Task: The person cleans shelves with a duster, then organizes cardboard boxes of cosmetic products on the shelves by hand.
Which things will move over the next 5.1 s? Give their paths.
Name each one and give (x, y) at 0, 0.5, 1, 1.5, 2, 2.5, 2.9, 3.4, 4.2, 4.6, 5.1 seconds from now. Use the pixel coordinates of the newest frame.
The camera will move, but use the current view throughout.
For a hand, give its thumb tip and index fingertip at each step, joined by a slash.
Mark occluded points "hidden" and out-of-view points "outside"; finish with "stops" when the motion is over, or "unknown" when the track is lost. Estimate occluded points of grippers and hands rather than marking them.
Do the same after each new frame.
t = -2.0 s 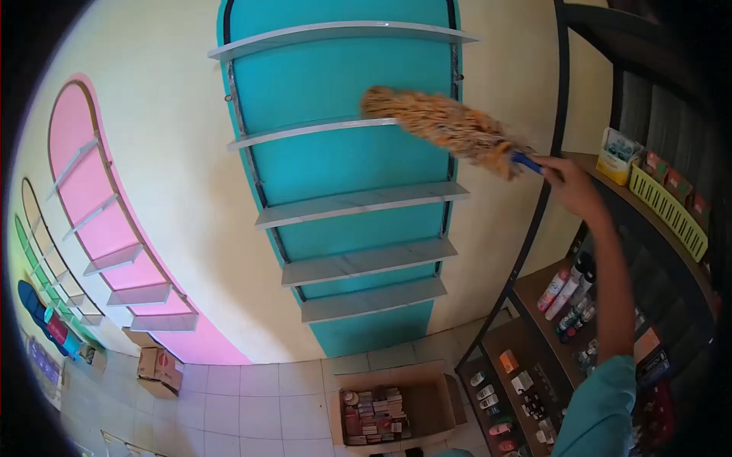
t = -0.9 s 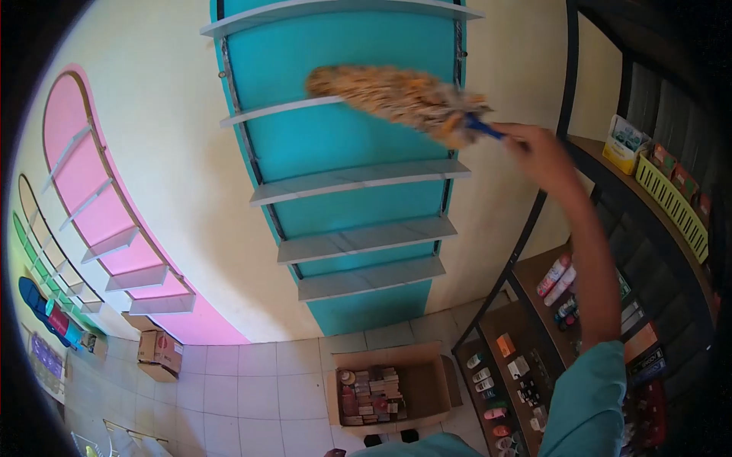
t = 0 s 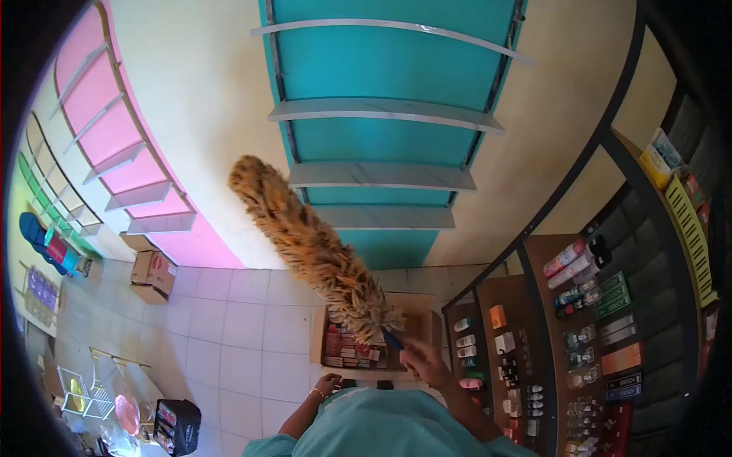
brown fluffy duster with blue handle: (317, 255) (341, 135) (516, 157) (549, 190) (351, 142) (552, 186) (418, 134) (457, 150) (343, 152) (470, 154) (521, 164)
left hand: (338, 378)/(341, 377) (324, 404)/(325, 403) (331, 382)/(333, 381) (325, 389)/(327, 389) (331, 384)/(333, 383) (329, 396)/(331, 393) (334, 385)/(336, 384) (328, 398)/(328, 396) stops
right hand: (405, 359)/(400, 337) (405, 210)/(397, 187) (548, 239)/(547, 224) (547, 270)/(552, 258) (406, 221)/(404, 204) (550, 266)/(554, 257) (467, 254)/(469, 233) (498, 239)/(498, 223) (395, 235)/(391, 217) (508, 242)/(507, 227) (518, 268)/(524, 251)

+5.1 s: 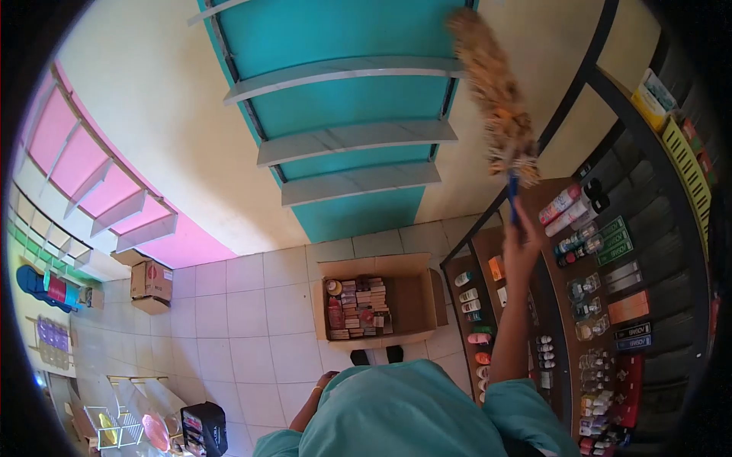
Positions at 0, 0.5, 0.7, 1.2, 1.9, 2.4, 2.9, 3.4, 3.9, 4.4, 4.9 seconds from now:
brown fluffy duster with blue handle: (501, 105) (317, 104) (413, 96) (508, 100) (476, 102) (440, 197) (289, 185) (475, 167) (306, 190) (457, 168) (337, 191)
right hand: (512, 221)/(516, 201) (395, 181)/(387, 163) (475, 193)/(472, 175) (516, 215)/(522, 198) (510, 208)/(512, 194) (456, 306)/(446, 307) (362, 237)/(354, 223) (488, 233)/(488, 223) (374, 263)/(365, 242) (473, 240)/(476, 230) (394, 269)/(392, 250)

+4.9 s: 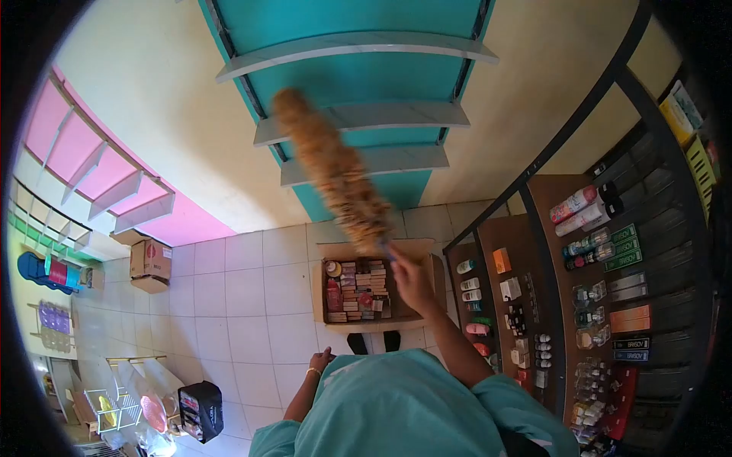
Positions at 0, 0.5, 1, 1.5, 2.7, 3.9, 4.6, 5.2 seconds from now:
brown fluffy duster with blue handle: (336, 176) (396, 149) (435, 159) (334, 177) (502, 157) (486, 156) (443, 152) (365, 232)
left hand: (331, 348)/(333, 358) (329, 351)/(333, 352) (329, 305)/(342, 302) (319, 225)/(321, 217) (301, 310)/(304, 308) (323, 319)/(327, 318) (329, 333)/(330, 332) (328, 340)/(331, 339)
right hand: (394, 264)/(393, 243) (437, 232)/(437, 215) (452, 265)/(459, 246) (412, 231)/(402, 212) (510, 234)/(514, 224) (482, 250)/(488, 238) (477, 230)/(478, 218) (424, 291)/(424, 288)

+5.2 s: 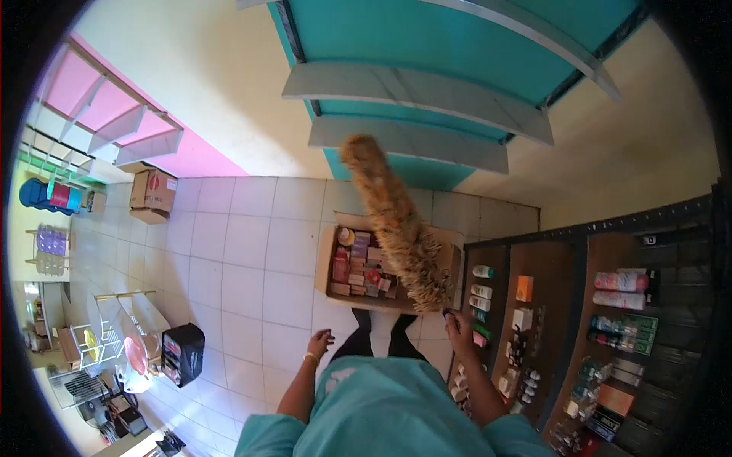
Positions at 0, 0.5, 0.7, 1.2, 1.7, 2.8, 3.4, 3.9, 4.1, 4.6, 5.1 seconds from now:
brown fluffy duster with blue handle: (399, 231) (396, 173) (484, 198) (409, 196) (447, 187) (433, 185) (438, 197) (384, 180) (480, 200) (447, 198) (427, 179)
left hand: (328, 332)/(330, 330) (321, 336)/(323, 335) (329, 332)/(331, 330) (344, 327)/(346, 326) (338, 331)/(340, 330) (335, 346)/(336, 344) (344, 337)/(346, 334) (336, 348)/(338, 346) (344, 342)/(346, 339) (340, 335)/(341, 331) (335, 343)/(337, 340)
right hand: (447, 319)/(447, 313) (435, 247)/(436, 239) (486, 275)/(491, 267) (430, 295)/(431, 282) (470, 266)/(472, 254) (460, 264)/(462, 251) (432, 287)/(437, 275) (422, 249)/(423, 238) (482, 278)/(487, 268) (436, 289)/(440, 277) (456, 256)/(459, 243)

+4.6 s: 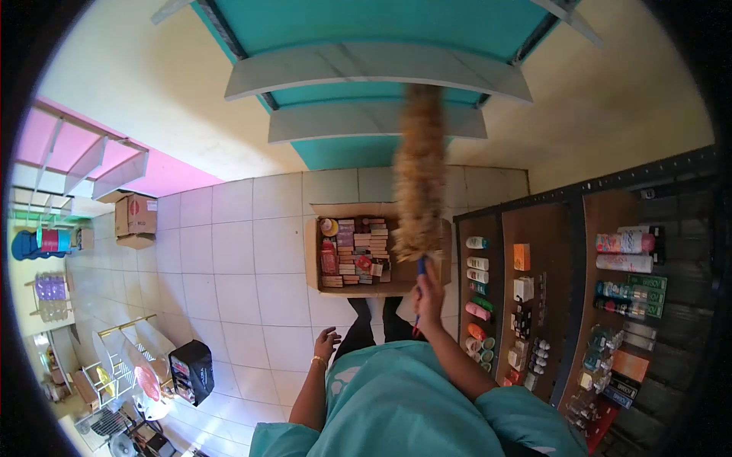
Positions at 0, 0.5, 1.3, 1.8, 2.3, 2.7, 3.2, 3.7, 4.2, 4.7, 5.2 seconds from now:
brown fluffy duster with blue handle: (421, 174) (396, 157) (310, 178) (505, 185) (384, 289) (337, 337) (325, 400) (342, 442) (250, 455) (252, 440) (255, 425)
left hand: (334, 333)/(335, 328) (330, 342)/(332, 338) (330, 338)/(332, 334) (330, 336)/(332, 332) (368, 292)/(375, 296) (316, 260)/(311, 238) (306, 286)/(312, 295) (329, 411)/(339, 404) (265, 447)/(278, 445) (256, 421)/(266, 419) (245, 359)/(250, 346)
right hand: (422, 276)/(425, 261) (440, 235)/(442, 221) (375, 246)/(370, 232) (492, 254)/(497, 244) (419, 361)/(421, 343) (375, 425)/(375, 409) outside outside outside outside outside

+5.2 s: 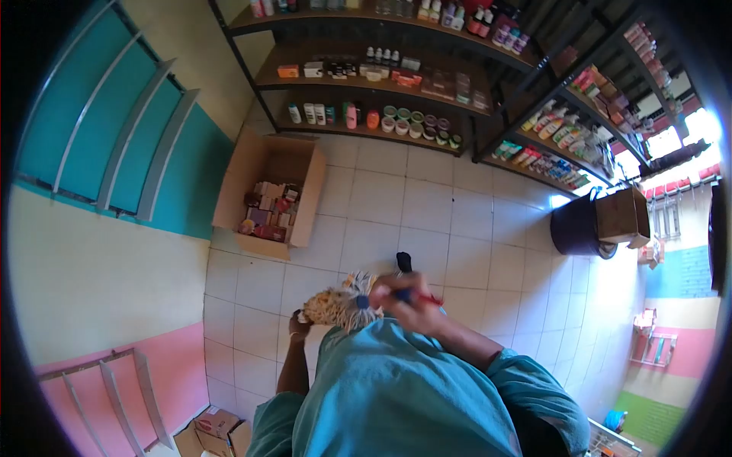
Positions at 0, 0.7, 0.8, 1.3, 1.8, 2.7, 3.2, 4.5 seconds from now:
brown fluffy duster with blue handle: (343, 305) (427, 232) (433, 230) (374, 258) (303, 258) (308, 127) (291, 145) (311, 137)
left hand: (311, 319)/(301, 311) (405, 229)/(412, 229) (411, 232)/(419, 229) (286, 279)/(286, 275) (230, 324)/(231, 312) (306, 234)/(312, 243) (309, 216)/(308, 226) (289, 223)/(285, 244)
right hand: (376, 295)/(378, 302) (484, 246)/(480, 243) (494, 239)/(490, 239) (497, 195)/(488, 219) (402, 177)/(392, 182) (344, 124)/(347, 120) (319, 134)/(325, 134) (335, 135)/(339, 135)

